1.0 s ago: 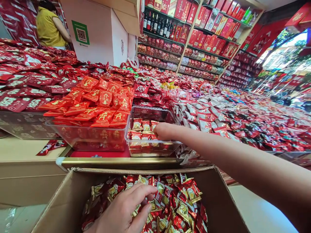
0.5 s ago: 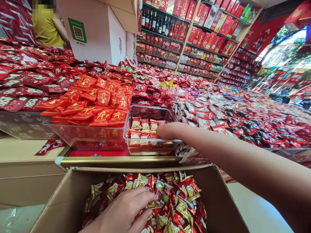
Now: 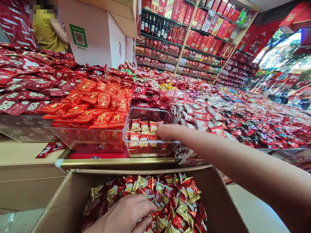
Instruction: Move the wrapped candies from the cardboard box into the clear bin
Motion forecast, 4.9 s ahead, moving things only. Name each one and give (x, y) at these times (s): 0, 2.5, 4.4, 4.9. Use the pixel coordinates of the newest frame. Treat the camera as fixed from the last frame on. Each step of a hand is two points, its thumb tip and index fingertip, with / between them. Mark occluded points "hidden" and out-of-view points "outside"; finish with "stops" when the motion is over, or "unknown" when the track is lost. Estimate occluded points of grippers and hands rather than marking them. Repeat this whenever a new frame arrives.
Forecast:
red and gold wrapped candy: hidden (152, 217) (144, 119) (131, 127)
left hand: (148, 219)/(160, 213) (153, 203)/(147, 207) unknown
right hand: (163, 139)/(161, 142) (161, 207)/(163, 209) (146, 114)/(145, 114) (135, 133)/(133, 134)

